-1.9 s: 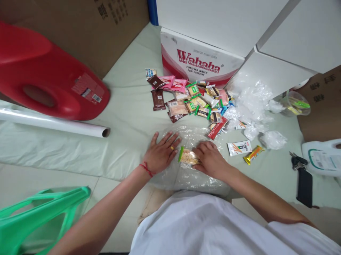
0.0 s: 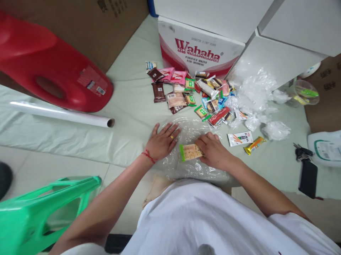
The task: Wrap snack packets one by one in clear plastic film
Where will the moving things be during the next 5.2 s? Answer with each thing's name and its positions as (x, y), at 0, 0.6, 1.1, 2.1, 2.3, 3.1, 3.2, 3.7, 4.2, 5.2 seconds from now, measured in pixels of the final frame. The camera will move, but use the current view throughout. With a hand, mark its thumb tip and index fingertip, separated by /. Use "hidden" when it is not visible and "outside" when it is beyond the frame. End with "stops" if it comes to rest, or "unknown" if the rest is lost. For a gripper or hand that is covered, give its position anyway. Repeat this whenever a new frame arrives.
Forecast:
green-edged cracker packet: (192, 152) (191, 147) (195, 147) (195, 147) (196, 146) (191, 147) (193, 144) stops
clear plastic film sheet: (191, 150) (191, 150) (194, 149) (192, 138) (192, 137) (187, 142) (190, 144) (193, 146) (192, 145) (201, 146)
left hand: (176, 139)/(183, 129) (175, 138)/(180, 128) (168, 179)/(175, 177) (177, 159)/(185, 156) (193, 154)/(199, 148) (190, 152)/(195, 150) (189, 152)/(190, 156) (175, 145)/(169, 127) (152, 142)/(157, 138) (190, 156)/(193, 143)
right hand: (201, 155)/(196, 147) (195, 154)/(193, 142) (217, 186)/(214, 169) (217, 141)/(220, 147) (220, 135)/(221, 135) (198, 143)/(195, 142) (197, 156)/(191, 153) (194, 161)/(189, 159) (188, 170)/(185, 161) (222, 137)/(222, 133)

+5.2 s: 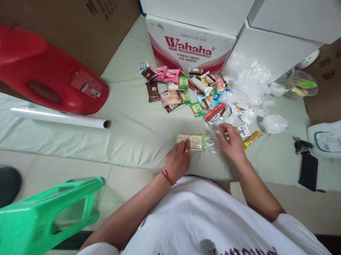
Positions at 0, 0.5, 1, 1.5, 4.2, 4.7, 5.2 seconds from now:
green-edged cracker packet: (190, 142) (191, 142) (188, 141) (189, 142) (308, 78) stops
clear plastic film sheet: (196, 143) (195, 142) (190, 140) (190, 143) (308, 78) stops
clear plastic film sheet: hidden hidden hidden hidden hidden (229, 116) (227, 127)
left hand: (186, 153)/(189, 141) (184, 153)/(190, 139) (186, 161)/(193, 148) (192, 160)/(192, 142) (177, 152)/(185, 156) unknown
right hand: (216, 133)/(216, 129) (206, 139)/(209, 141) (189, 148)/(187, 142) (193, 164)/(188, 156) (333, 68)/(300, 91) (236, 123)/(231, 113) (227, 122)/(230, 126)

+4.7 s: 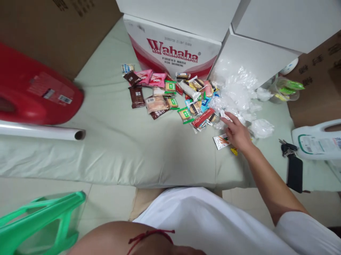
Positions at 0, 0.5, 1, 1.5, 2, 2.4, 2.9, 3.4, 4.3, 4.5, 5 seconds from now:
clear plastic film sheet: (220, 122) (217, 135) (203, 141) (192, 153) (193, 146) (183, 148) (192, 152) (193, 156) (192, 157) (190, 162) (185, 149)
right hand: (227, 129)/(221, 119) (216, 130)/(220, 134) (205, 145)/(207, 143) (200, 150)/(203, 150) (194, 158)/(188, 153) (197, 168)/(189, 168) (194, 148)/(192, 150) (194, 151)/(195, 153) (208, 148)/(211, 147) (208, 148)/(209, 147) (197, 159)/(198, 150)

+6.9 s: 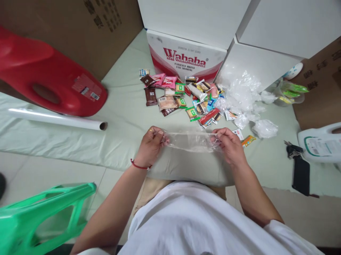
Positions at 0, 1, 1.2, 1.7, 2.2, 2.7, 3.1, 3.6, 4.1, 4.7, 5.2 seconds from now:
clear plastic film sheet: (191, 141) (192, 139) (193, 135) (186, 140) (187, 139) (188, 139) (187, 139) (186, 141) (187, 142) (184, 151) (182, 152)
left hand: (166, 130)/(161, 133) (178, 134)/(175, 137) (175, 134)/(171, 137) (157, 143)/(156, 143) (168, 138)/(175, 137) (180, 148)/(184, 134) (182, 148)/(182, 129) (180, 142)/(182, 128) (178, 139)/(182, 128) (175, 133)/(178, 126) (179, 133)/(180, 126)
right hand: (216, 134)/(217, 137) (212, 147)/(211, 149) (221, 140)/(220, 142) (220, 135)/(222, 136) (205, 132)/(208, 132) (209, 122)/(208, 120) (203, 135)/(201, 133) (209, 151)/(211, 146) (206, 144)/(207, 142) (209, 168)/(209, 168) (160, 186)/(160, 188)

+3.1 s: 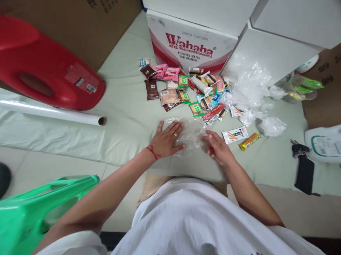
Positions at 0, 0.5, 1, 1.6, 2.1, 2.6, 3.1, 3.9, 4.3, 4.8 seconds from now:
clear plastic film sheet: (189, 137) (188, 138) (190, 140) (187, 149) (184, 150) (189, 148) (185, 151) stops
white snack bar with cookie picture: (201, 86) (201, 86) (201, 86) (201, 86) (201, 86) (201, 86) (201, 86) (202, 96) (188, 149) (187, 151)
left hand: (185, 145)/(185, 126) (182, 139)/(184, 124) (181, 136)/(185, 125) (178, 130)/(181, 123) (181, 130)/(182, 123) (185, 134)/(183, 120) (170, 139)/(169, 125) (176, 137)/(178, 123) (172, 135)/(178, 124) (170, 135)/(174, 123)
right hand: (208, 134)/(205, 131) (213, 150)/(214, 144) (209, 142)/(210, 140) (213, 168)/(213, 168) (162, 184)/(162, 187) (156, 184)/(156, 180) (204, 140)/(202, 130) (207, 93)/(205, 98) (192, 141)/(195, 150) (198, 143)/(198, 142)

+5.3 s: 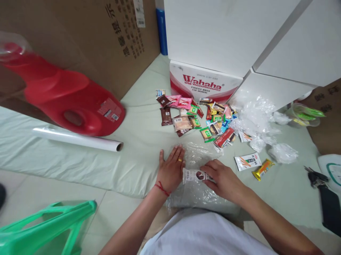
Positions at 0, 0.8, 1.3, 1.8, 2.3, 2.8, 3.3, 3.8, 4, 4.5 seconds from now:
white snack bar with cookie picture: (198, 176) (226, 193) (201, 172) (198, 174) stops
golden yellow snack bar: (263, 169) (263, 169) (263, 169) (270, 164) (193, 164) stops
long red snack packet: (224, 138) (224, 138) (224, 138) (224, 138) (224, 138) (224, 137) (203, 121) (197, 125) stops
right hand: (203, 179)/(199, 173) (230, 199)/(224, 191) (215, 173)/(213, 163) (270, 170)/(271, 166) (201, 168)/(198, 164) (233, 136)/(227, 130) (210, 130)/(207, 118) (256, 128)/(256, 125) (264, 129)/(268, 121) (251, 139)/(254, 140)

